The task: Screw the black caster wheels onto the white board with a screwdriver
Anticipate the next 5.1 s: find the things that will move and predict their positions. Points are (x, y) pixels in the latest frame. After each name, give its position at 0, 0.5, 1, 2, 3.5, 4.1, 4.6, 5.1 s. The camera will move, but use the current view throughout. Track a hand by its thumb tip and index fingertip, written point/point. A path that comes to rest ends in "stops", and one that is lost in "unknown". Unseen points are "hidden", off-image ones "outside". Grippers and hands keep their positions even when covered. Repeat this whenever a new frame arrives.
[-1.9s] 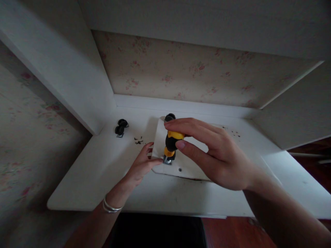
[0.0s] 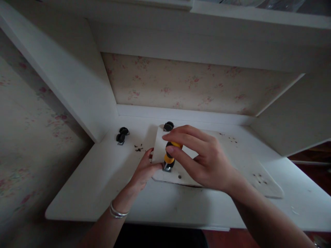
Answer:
yellow and black screwdriver: (171, 152) (168, 150) (167, 150) (167, 152) (166, 154) (167, 151) (166, 156) (168, 152)
black caster wheel with metal plate: (168, 166) (164, 166) (163, 167) (164, 169) (163, 168) (162, 169) stops
right hand: (171, 148)/(161, 138) (169, 146)/(160, 133) (170, 149)/(160, 132) (168, 152)/(158, 137) (168, 153)/(157, 138) (164, 158)/(158, 138) (165, 158)/(154, 144) (166, 156)/(158, 136)

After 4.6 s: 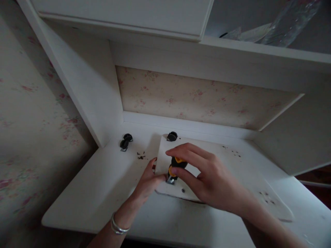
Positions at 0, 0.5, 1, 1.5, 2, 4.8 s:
right hand: (175, 169)/(164, 154) (175, 166)/(168, 146) (174, 172)/(168, 153) (176, 172)/(164, 152) (176, 171)/(166, 152) (170, 177)/(162, 158)

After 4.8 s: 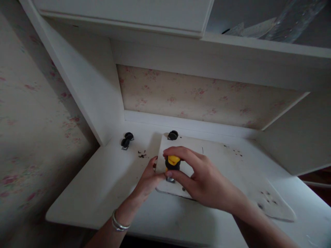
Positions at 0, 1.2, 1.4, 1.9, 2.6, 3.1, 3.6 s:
yellow and black screwdriver: (172, 165) (172, 162) (173, 162) (177, 164) (177, 166) (179, 159) (184, 155)
left hand: (170, 172)/(168, 157) (169, 172)/(166, 157) (168, 172)/(167, 157) (169, 173)/(166, 158) (142, 153)/(147, 153) (145, 154)/(143, 151) (138, 150)/(145, 149)
right hand: (170, 175)/(163, 156) (171, 168)/(162, 147) (173, 169)/(165, 151) (172, 173)/(169, 153) (172, 175)/(169, 154) (175, 168)/(174, 146) (180, 165)/(177, 137)

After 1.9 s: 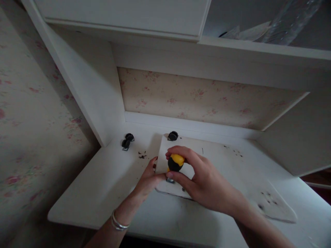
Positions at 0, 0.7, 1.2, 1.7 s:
yellow and black screwdriver: (175, 164) (175, 165) (178, 159) (181, 155)
left hand: (169, 173)/(165, 158) (142, 153)/(147, 154) (145, 154)/(143, 152) (138, 151)/(145, 150)
right hand: (170, 173)/(167, 153) (170, 174)/(167, 153) (174, 167)/(172, 146) (177, 164)/(175, 137)

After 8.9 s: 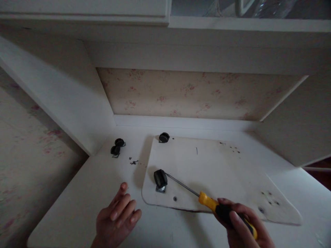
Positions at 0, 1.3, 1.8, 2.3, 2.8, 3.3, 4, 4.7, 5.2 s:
yellow and black screwdriver: hidden (203, 177) (202, 178) (201, 178) (198, 177) (211, 180) (214, 174) (214, 206) (224, 201)
small dark screw: hidden (167, 185) (167, 187) (167, 187) (168, 188) (178, 196) (176, 185) (156, 208) (172, 185)
left hand: (120, 207)/(122, 187) (145, 184)/(144, 179) (148, 184)/(147, 178) (148, 184)/(148, 180) (148, 184)/(149, 180) (153, 179)/(151, 171) (159, 180)/(159, 169) (157, 210)/(160, 202) (147, 189)/(148, 191)

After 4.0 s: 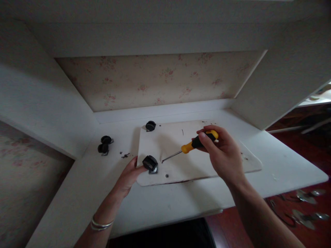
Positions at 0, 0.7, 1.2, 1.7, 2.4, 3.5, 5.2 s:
yellow and black screwdriver: (193, 145) (196, 170) (204, 166) (198, 169) (200, 171) (199, 171) hidden
small dark screw: (162, 162) (148, 185) (161, 164) (158, 165) (159, 165) (159, 164) (146, 184)
left hand: (150, 164)/(150, 155) (150, 187)/(152, 180) (139, 174)/(141, 176) (140, 170)/(141, 162) (143, 169)/(142, 162) (145, 169)/(143, 162) (146, 182)/(146, 183)
right hand: (201, 134)/(203, 129) (210, 158)/(210, 155) (220, 161)/(222, 158) (212, 166)/(216, 164) (213, 171)/(218, 168) (213, 170)/(216, 167) unknown

